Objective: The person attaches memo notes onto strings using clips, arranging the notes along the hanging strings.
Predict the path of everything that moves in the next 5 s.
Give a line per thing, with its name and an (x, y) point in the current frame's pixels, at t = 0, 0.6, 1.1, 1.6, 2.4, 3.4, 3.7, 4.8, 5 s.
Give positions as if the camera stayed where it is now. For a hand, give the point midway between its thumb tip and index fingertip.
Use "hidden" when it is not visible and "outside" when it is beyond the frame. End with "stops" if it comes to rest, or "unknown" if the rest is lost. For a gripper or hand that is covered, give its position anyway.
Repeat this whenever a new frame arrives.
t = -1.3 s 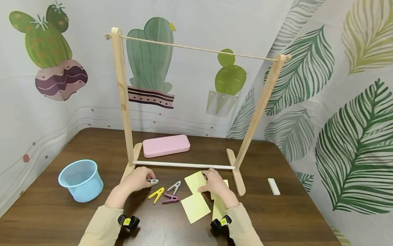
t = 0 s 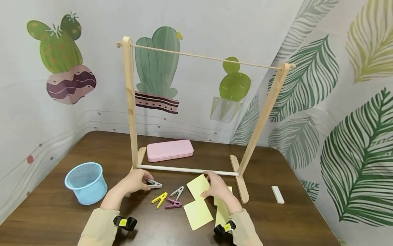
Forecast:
gray clothespin: (155, 184) (157, 182) (157, 177) (158, 153) (153, 88) (147, 39) (148, 42) (149, 51) (150, 50)
yellow memo note: (199, 187) (200, 184) (198, 180) (191, 160) (171, 107) (157, 73) (156, 71) stops
left hand: (152, 186) (157, 180) (159, 171) (159, 149) (155, 83) (148, 19) (150, 23) (153, 34) (153, 33)
right hand: (203, 185) (203, 182) (201, 177) (196, 159) (177, 106) (164, 74) (163, 72) stops

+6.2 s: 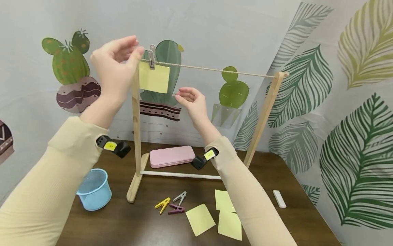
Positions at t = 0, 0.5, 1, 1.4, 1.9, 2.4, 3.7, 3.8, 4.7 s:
gray clothespin: (181, 197) (181, 197) (181, 197) (181, 197) (181, 197) (183, 194) (183, 190) stops
yellow memo note: (225, 201) (225, 201) (225, 201) (225, 201) (225, 201) (226, 199) (222, 195) stops
left hand: (141, 43) (157, 100) (167, 141) (174, 155) (182, 171) (184, 193) (183, 189) (182, 190) (178, 194)
right hand: (178, 93) (194, 118) (211, 152) (220, 168) (226, 181) (226, 192) (224, 191) (226, 192) (228, 195)

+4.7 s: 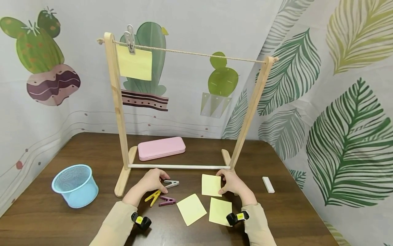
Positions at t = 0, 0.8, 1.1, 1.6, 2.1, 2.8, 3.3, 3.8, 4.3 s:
gray clothespin: (172, 183) (172, 183) (172, 184) (173, 181) (175, 178) (173, 174) (172, 168) (171, 153) (171, 131)
yellow memo note: (212, 185) (209, 183) (210, 180) (209, 176) (208, 176) (207, 175) (206, 170) (204, 161) (196, 145)
left hand: (168, 188) (168, 188) (168, 188) (170, 184) (173, 176) (175, 170) (174, 163) (175, 150) (177, 128)
right hand: (219, 186) (216, 184) (215, 183) (214, 179) (216, 180) (214, 177) (212, 172) (211, 162) (203, 146)

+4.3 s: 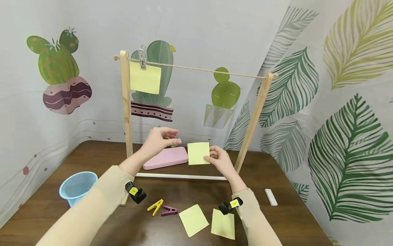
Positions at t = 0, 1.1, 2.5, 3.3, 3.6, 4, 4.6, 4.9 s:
gray clothespin: (176, 139) (182, 66) (179, 63) (180, 67) stops
yellow memo note: (199, 153) (181, 91) (180, 83) stops
left hand: (181, 137) (188, 59) (184, 48) (186, 52) (185, 53) (185, 55) (184, 53) (182, 53)
right hand: (206, 154) (189, 95) (188, 87) stops

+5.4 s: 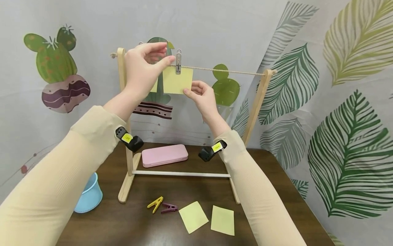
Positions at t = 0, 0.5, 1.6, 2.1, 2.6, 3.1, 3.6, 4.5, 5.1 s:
yellow clothespin: (156, 204) (156, 204) (156, 204) (156, 204) (156, 204) (157, 202) (157, 201) (159, 194) (158, 194)
yellow memo note: (193, 217) (193, 217) (193, 217) (193, 217) (193, 217) (193, 216) (194, 209) (195, 203) (194, 202)
left hand: (171, 50) (165, 81) (155, 151) (160, 175) (159, 198) (157, 205) (157, 204) (159, 195) (154, 199)
right hand: (185, 87) (191, 102) (196, 166) (192, 189) (192, 203) (194, 210) (196, 204) (196, 199) (196, 199)

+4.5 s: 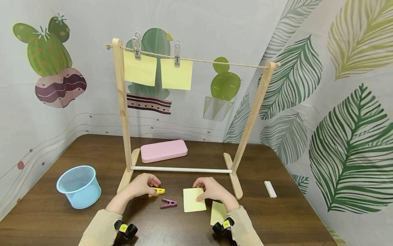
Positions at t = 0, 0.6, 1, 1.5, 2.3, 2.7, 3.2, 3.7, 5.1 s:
yellow clothespin: (158, 191) (157, 191) (157, 191) (157, 191) (157, 192) (158, 191) (159, 187) (165, 182) (180, 140)
yellow memo note: (195, 200) (194, 199) (194, 198) (194, 198) (194, 199) (194, 198) (194, 198) (195, 194) (201, 164)
left hand: (158, 191) (153, 196) (153, 196) (153, 196) (152, 196) (154, 193) (157, 187) (164, 179) (182, 139)
right hand: (195, 195) (195, 195) (196, 195) (196, 195) (195, 195) (195, 194) (195, 192) (197, 188) (205, 162)

